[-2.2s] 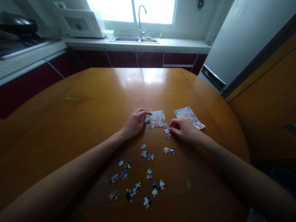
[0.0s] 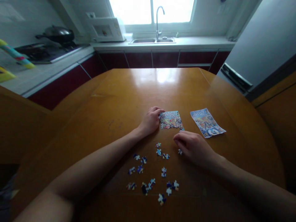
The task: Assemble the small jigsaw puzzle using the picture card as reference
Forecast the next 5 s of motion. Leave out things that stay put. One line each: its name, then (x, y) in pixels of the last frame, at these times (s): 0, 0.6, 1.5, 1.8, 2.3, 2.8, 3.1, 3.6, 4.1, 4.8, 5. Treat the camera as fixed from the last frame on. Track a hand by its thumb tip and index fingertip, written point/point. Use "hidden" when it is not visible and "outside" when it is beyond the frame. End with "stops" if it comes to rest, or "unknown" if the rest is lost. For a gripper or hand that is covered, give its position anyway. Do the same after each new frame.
white and blue puzzle piece: (180, 152) (180, 152) (180, 152) (179, 140) (179, 130) (176, 129) (175, 130) (176, 130) (175, 131) (173, 131) (167, 134)
left hand: (158, 116)/(166, 113) (159, 115)/(163, 112) (159, 115)/(163, 113) (159, 115)/(163, 113) (175, 133)/(175, 129) (174, 132)/(175, 130) (174, 130)/(177, 128) (175, 131)/(176, 130) (175, 134)/(173, 131) (166, 117)/(166, 116) (166, 120)/(166, 119)
right hand: (178, 142)/(175, 145) (181, 135)/(174, 133) (185, 152)/(183, 153) (180, 140)/(176, 141) (180, 132)/(177, 129) (179, 131)/(177, 128) (177, 131)/(177, 129) (177, 131)/(178, 131) (176, 131)/(178, 132) (175, 133)/(173, 134) (168, 134)/(167, 137)

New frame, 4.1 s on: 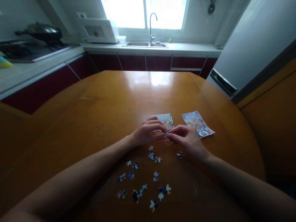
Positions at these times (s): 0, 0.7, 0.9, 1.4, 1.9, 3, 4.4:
white and blue puzzle piece: (167, 134) (165, 134) (159, 137) (155, 132) stops
left hand: (167, 138)/(165, 134) (159, 121)/(159, 119) (159, 124)/(158, 122) stops
right hand: (168, 135)/(169, 135) (167, 136)/(165, 137) (160, 137)/(159, 141) (156, 135)/(156, 138) (158, 133)/(156, 137) (160, 133)/(155, 136) (161, 130)/(155, 134)

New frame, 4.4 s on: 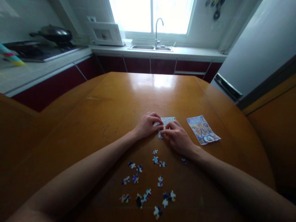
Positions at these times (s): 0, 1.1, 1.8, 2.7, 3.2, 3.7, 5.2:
white and purple puzzle piece: (160, 181) (160, 181) (160, 181) (160, 181) (160, 181) (161, 183) (161, 139)
right hand: (166, 133)/(160, 137) (168, 132)/(164, 136) (166, 136)/(161, 139) (170, 150)/(165, 153) (161, 182)/(163, 184) (162, 183)/(165, 184) (163, 140)/(162, 142)

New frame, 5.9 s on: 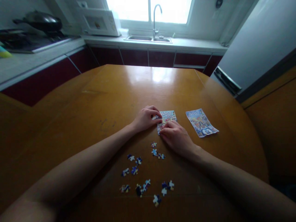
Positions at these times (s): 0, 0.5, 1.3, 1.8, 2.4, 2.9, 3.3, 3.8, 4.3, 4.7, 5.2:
left hand: (162, 120)/(162, 118) (162, 118)/(162, 118) (160, 128)/(153, 128) (160, 129)/(153, 128) (160, 130)/(155, 128) (158, 112)/(148, 118) (158, 115)/(149, 121) (158, 115)/(150, 121) stops
right hand: (162, 133)/(161, 136) (163, 135)/(160, 138) (169, 143)/(164, 144) (166, 142)/(161, 139) (166, 142)/(161, 139) (178, 128)/(172, 127) (180, 123)/(176, 122) (177, 126)/(173, 125) (150, 163)/(149, 165) (156, 144)/(152, 146) (154, 148)/(151, 149)

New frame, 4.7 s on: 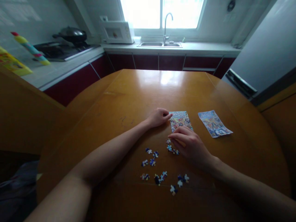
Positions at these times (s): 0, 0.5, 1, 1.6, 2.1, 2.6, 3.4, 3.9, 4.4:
purple puzzle piece with pale tabs: (145, 163) (145, 163) (145, 163) (143, 164) (149, 163) (187, 151) (188, 155) stops
right hand: (172, 138)/(168, 140) (170, 142)/(167, 143) (175, 147)/(172, 149) (145, 165)/(146, 163) (155, 167)/(154, 168) (190, 151)/(188, 152) (184, 146)/(183, 149) (188, 147)/(186, 151) (192, 142)/(190, 144)

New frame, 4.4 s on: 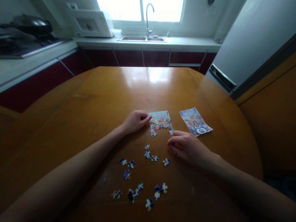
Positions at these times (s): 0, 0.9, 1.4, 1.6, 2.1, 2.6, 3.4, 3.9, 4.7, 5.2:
dark blue puzzle piece: (127, 175) (127, 175) (127, 175) (127, 175) (127, 175) (127, 175) (127, 175) (127, 175) (126, 177) (154, 140)
left hand: (152, 117)/(143, 123) (152, 117)/(143, 124) (151, 117)/(143, 124) (152, 117)/(143, 124) (152, 117)/(143, 123) (151, 117)/(143, 123) (152, 118)/(144, 124) (152, 118)/(144, 124) (155, 124)/(148, 125) (155, 134)/(149, 129)
right hand: (172, 146)/(169, 149) (169, 162)/(172, 165) (180, 125)/(179, 129) (173, 138)/(172, 141) (164, 170)/(164, 172) (167, 149)/(167, 154) (169, 142)/(168, 145) (133, 179)/(134, 185) (131, 176)/(131, 180) (157, 141)/(155, 141)

